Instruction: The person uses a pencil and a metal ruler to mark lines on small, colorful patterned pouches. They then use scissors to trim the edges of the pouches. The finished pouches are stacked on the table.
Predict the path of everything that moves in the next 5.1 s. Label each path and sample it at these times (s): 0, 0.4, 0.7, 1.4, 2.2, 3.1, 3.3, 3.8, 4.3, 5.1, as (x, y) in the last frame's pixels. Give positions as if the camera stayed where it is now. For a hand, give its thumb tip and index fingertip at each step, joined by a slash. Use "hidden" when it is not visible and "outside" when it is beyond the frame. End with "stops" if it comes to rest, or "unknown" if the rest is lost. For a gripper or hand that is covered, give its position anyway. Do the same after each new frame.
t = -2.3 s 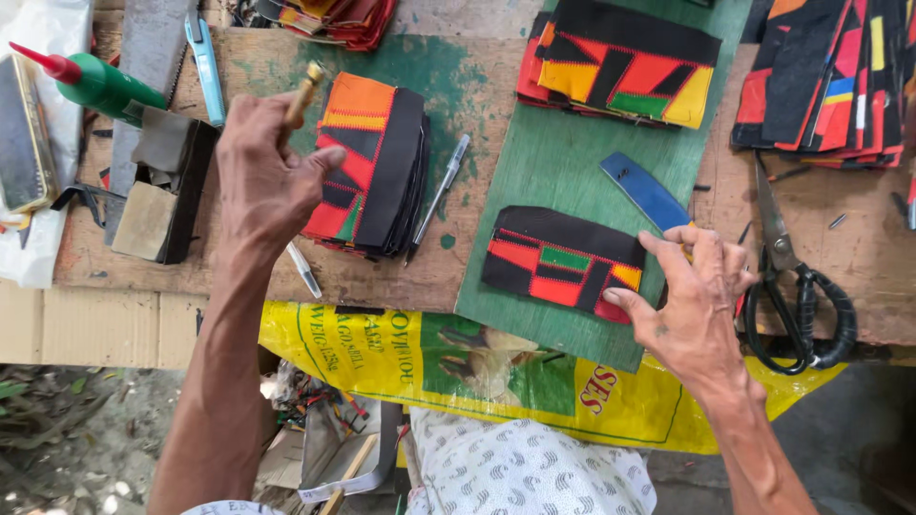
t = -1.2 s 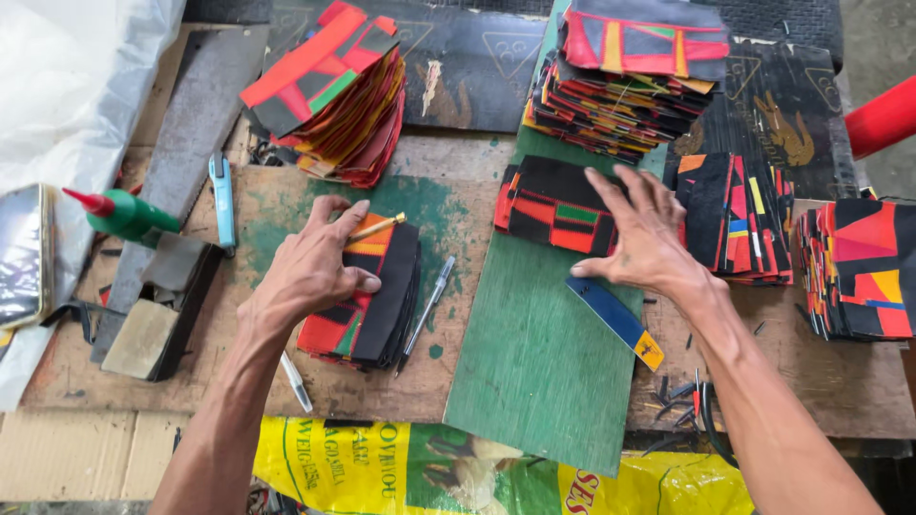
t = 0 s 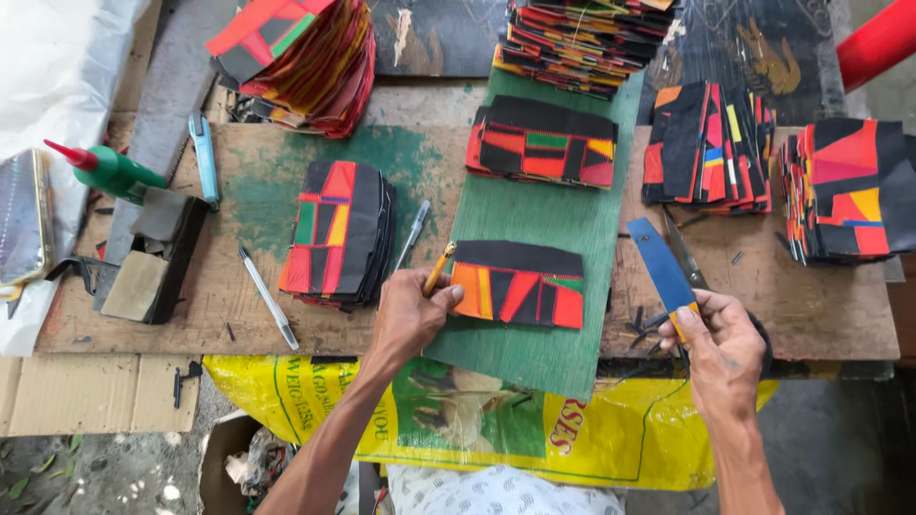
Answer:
yellow pencil: (437, 272) (445, 269) (465, 239) (462, 223) (491, 234) (498, 238) (501, 241) (513, 253) stops
blue ruler with yellow end: (664, 275) (660, 268) (594, 273) (505, 257) (523, 271) stops
left hand: (456, 284)/(449, 284) (460, 284)/(447, 288) (464, 248)/(471, 215) (469, 250)/(472, 238) (491, 261)/(486, 253) (473, 264)/(483, 252) stops
right hand: (685, 302)/(689, 290) (682, 302)/(689, 292) (644, 295)/(646, 273) (575, 302)/(602, 262) (552, 336)/(540, 304) (553, 344)/(540, 309) (554, 344)/(542, 309) (554, 339)/(543, 297) (579, 278)/(557, 267) (576, 283)/(558, 271)

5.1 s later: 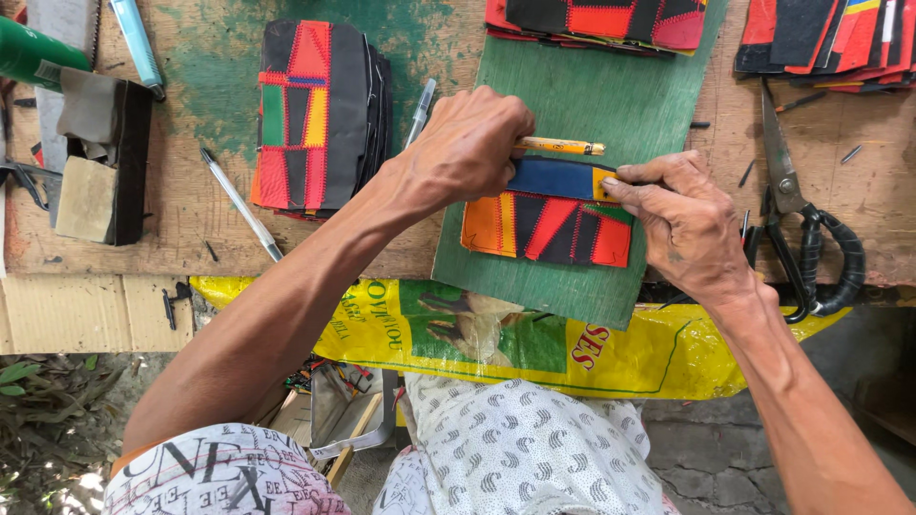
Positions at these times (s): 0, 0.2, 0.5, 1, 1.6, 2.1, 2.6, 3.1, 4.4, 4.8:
yellow pencil: (548, 145) (550, 144) (551, 144) (546, 16) (669, 153) (687, 158) (674, 145) (656, 147) (649, 133) (453, 147)
blue ruler with yellow end: (561, 179) (563, 178) (561, 176) (557, 181) (503, 177) (502, 175) (498, 178) (491, 176) (480, 176) (549, 185)
left hand: (496, 162)/(503, 153) (498, 160)/(503, 153) (501, 157)/(501, 152) (559, 77)/(564, 84) (646, 187)/(654, 170) (656, 180)/(675, 160) (652, 165)/(669, 148) (618, 180)/(644, 150) (623, 165)/(629, 152) (469, 165)/(462, 155)
right hand: (633, 200)/(610, 184) (637, 200)/(612, 187) (627, 195)/(602, 183) (557, 242)/(533, 179) (532, 249)/(536, 198) (534, 254)/(532, 206) (535, 252)/(534, 197) (541, 253)/(529, 199) (533, 247)/(525, 197) (548, 245)/(507, 179)

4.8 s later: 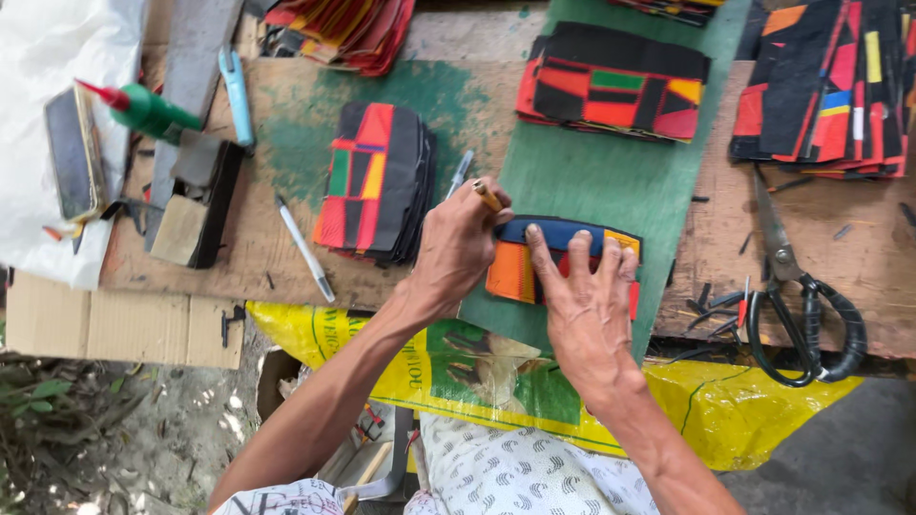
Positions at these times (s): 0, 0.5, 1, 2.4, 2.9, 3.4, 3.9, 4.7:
yellow pencil: (490, 200) (493, 212) (493, 194) (634, 208) (655, 225) (468, 207) (490, 217) (595, 230)
blue ruler with yellow end: (567, 236) (555, 231) (566, 217) (538, 218) (548, 222) (646, 214) (637, 214) (683, 222)
patchwork pouch with orange end and red stripes: (530, 269) (530, 269) (530, 269) (530, 269) (530, 269) (569, 256) stops
left hand: (501, 215)/(496, 207) (503, 223)/(502, 212) (505, 217)/(509, 204) (609, 237)/(623, 223) (622, 240)/(643, 228) (501, 216)/(501, 214) (518, 227)/(512, 222) (615, 240)/(613, 228)
right hand: (565, 288)/(532, 228) (568, 287)/(530, 228) (569, 286)/(541, 228) (539, 296)/(544, 249) (543, 294)/(544, 246) (648, 258)/(648, 230) (648, 260)/(649, 234) (654, 257)/(668, 233)

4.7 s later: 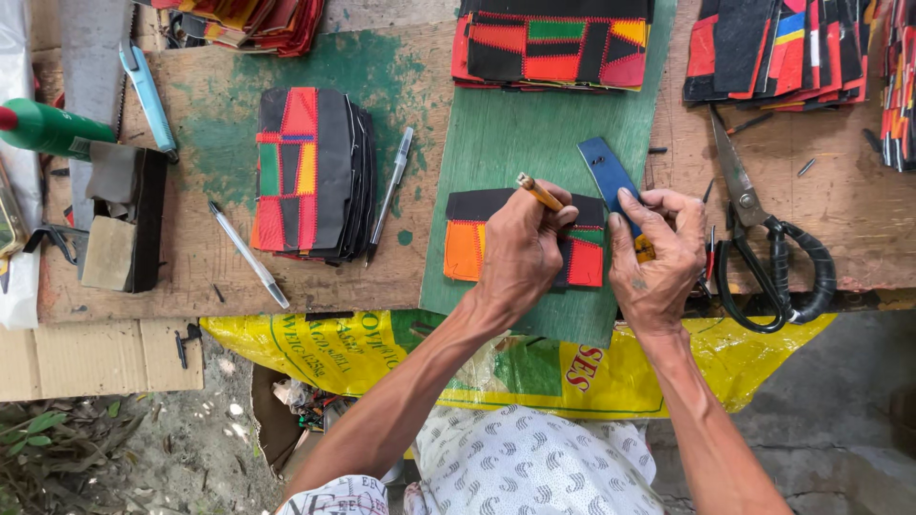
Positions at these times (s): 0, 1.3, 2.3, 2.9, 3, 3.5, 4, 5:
yellow pencil: (547, 197) (382, 264) (492, 303) (498, 303) (524, 256) outside (292, 139) (423, 198)
blue ruler with yellow end: (615, 193) (601, 243) (601, 243) (601, 243) (601, 243) (601, 243) (601, 243) (671, 236)
black-handled scissors: (753, 222) (769, 352) (584, 355) (637, 352) (674, 330) (767, 260) (725, 238) (712, 234)
patchwork pouch with orange end and red stripes: (521, 237) (453, 220) (490, 247) (502, 242) (519, 176) (573, 42) (519, 64) (519, 64)
patchwork pouch with green and yellow center patches: (303, 170) (303, 170) (303, 170) (303, 170) (303, 170) (303, 170) (300, 205) (513, 246)
left hand: (570, 206)/(565, 194) (479, 276)/(470, 246) (541, 281)/(545, 281) (553, 278)/(545, 262) (527, 255)/(528, 227) outside (289, 169)/(269, 98) (451, 226)/(432, 210)
right hand: (614, 218)/(626, 191) (703, 438)/(704, 382) (552, 373)/(554, 375) (588, 369)/(584, 391) (630, 356)/(656, 378) (753, 310)/(816, 291) (717, 268)/(735, 250) (735, 239)/(751, 230)

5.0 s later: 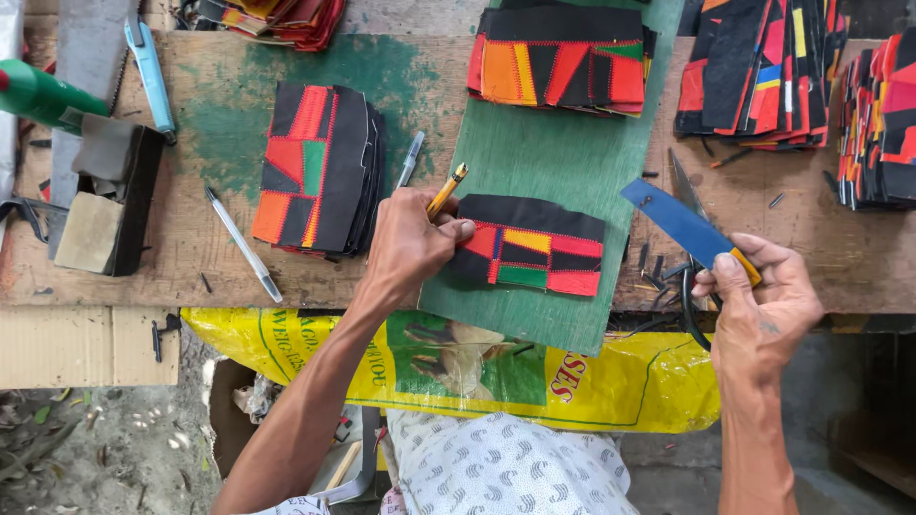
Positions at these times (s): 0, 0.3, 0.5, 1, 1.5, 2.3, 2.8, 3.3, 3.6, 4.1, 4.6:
yellow pencil: (442, 196) (418, 135) (578, 194) (503, 173) (504, 173) (509, 175) (511, 178) (509, 179) (509, 183) (509, 186) (518, 195)
blue ruler with yellow end: (690, 232) (673, 215) (617, 211) (557, 202) (565, 197) (564, 198) (563, 198) (535, 203) (538, 203) (542, 204) (554, 205)
left hand: (467, 224)/(448, 209) (452, 158)/(446, 138) (553, 202)/(556, 182) (505, 204)/(504, 191) (502, 209)/(501, 197) (503, 210)/(502, 198) (503, 212)/(502, 198) (479, 211)/(489, 197) (477, 204)/(492, 197) (475, 205)/(491, 199) (486, 207)/(492, 200)
right hand: (722, 253)/(735, 247) (725, 235)/(739, 232) (659, 229)/(675, 210) (543, 287)/(532, 257) (544, 295)/(534, 258) (545, 297)/(532, 259) (542, 298)/(536, 258) (543, 295)/(536, 259) (547, 296)/(538, 260) (545, 299)/(537, 262) (541, 302)/(537, 262)

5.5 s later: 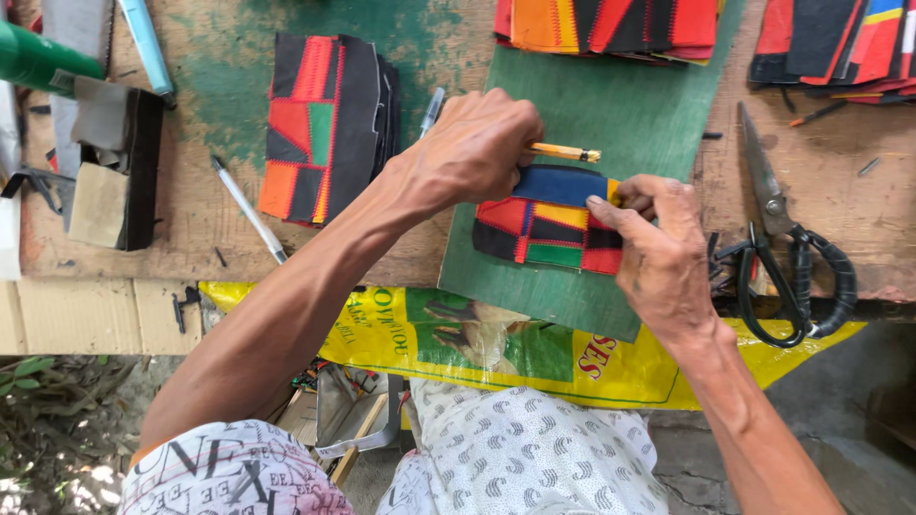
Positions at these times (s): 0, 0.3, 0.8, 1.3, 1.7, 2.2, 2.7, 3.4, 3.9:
yellow pencil: (552, 150) (552, 144) (548, 147) (544, 146) (548, 144) (552, 152) (653, 124) (728, 182) (723, 168)
blue ruler with yellow end: (570, 186) (572, 188) (575, 189) (572, 189) (568, 187) (576, 188) (633, 201) (528, 177) (521, 176)
left hand: (505, 164)/(520, 149) (501, 163)/(510, 155) (510, 159)/(512, 154) (507, 160)/(511, 156) (505, 161)/(514, 152) (500, 172)/(512, 159) (692, 156)/(686, 144) (672, 189)/(708, 177) (675, 185)/(713, 165)
right hand: (622, 225)/(593, 201) (626, 211)/(621, 192) (669, 207)/(636, 194) (662, 206)/(632, 196) (609, 238)/(601, 200) (561, 248)/(551, 183) (552, 257)/(547, 196) (541, 256)/(539, 200) (540, 256)/(539, 213)

